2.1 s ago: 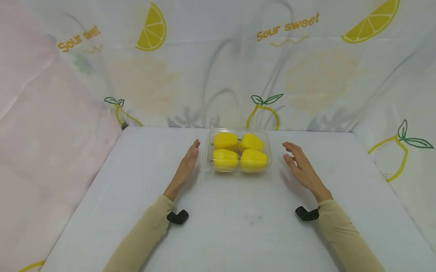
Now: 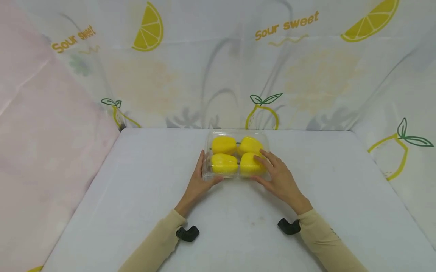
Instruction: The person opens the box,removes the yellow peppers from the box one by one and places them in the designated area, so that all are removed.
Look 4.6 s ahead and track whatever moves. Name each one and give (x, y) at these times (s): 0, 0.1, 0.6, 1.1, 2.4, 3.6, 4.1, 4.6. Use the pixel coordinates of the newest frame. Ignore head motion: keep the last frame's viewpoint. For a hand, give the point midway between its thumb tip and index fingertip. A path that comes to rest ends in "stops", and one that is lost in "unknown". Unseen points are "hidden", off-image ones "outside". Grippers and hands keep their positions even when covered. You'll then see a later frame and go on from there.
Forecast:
right hand: (250, 169) (251, 169) (253, 169) (253, 168) (258, 169) (259, 168) (265, 158) (273, 139)

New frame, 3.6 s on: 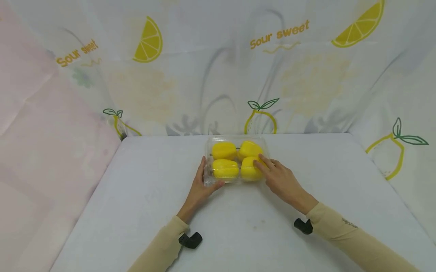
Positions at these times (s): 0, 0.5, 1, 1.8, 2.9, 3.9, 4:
clear plastic clamshell box: (238, 161) (239, 163) (240, 164) (242, 170) (243, 175) (244, 181) (244, 181)
yellow bell pepper: (253, 168) (255, 169) (256, 172) (260, 179) (262, 190) (263, 196) (263, 196)
right hand: (258, 171) (263, 161) (271, 142) (273, 122) (268, 128) (266, 136) (266, 137)

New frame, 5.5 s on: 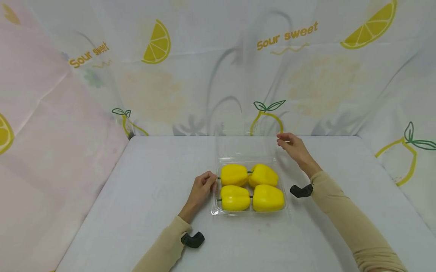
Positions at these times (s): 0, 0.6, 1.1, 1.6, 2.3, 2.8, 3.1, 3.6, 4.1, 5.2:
right hand: (276, 138) (276, 142) (276, 151) (273, 161) (267, 177) (263, 188) (262, 194) (261, 200) stops

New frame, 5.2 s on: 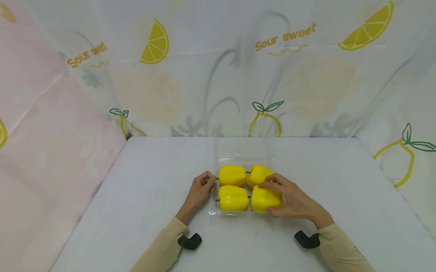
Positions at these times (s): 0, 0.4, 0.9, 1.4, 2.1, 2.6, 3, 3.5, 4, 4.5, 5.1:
yellow bell pepper: (266, 198) (267, 197) (268, 197) (268, 196) (271, 195) (271, 192) (270, 190) (268, 187) (272, 177) (275, 170) (278, 165)
right hand: (260, 200) (260, 198) (260, 196) (260, 194) (264, 189) (267, 184) (267, 183) (271, 179) (279, 172) (282, 166) (286, 161)

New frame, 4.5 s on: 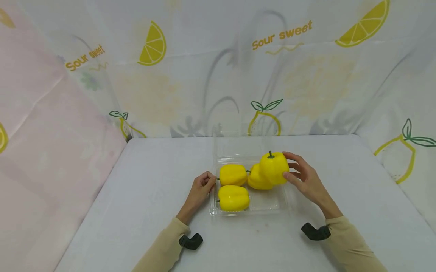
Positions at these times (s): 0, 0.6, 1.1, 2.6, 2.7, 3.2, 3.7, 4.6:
yellow bell pepper: (274, 168) (278, 164) (283, 159) (292, 161) stops
right hand: (281, 164) (285, 160) (290, 155) (299, 157) (299, 157) stops

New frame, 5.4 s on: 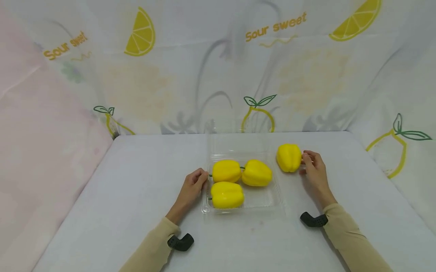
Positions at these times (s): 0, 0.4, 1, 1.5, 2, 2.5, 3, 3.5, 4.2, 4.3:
right hand: (302, 153) (303, 152) (302, 149) (299, 147) (289, 151) (281, 155) (270, 161) (261, 169) (255, 173) (255, 174)

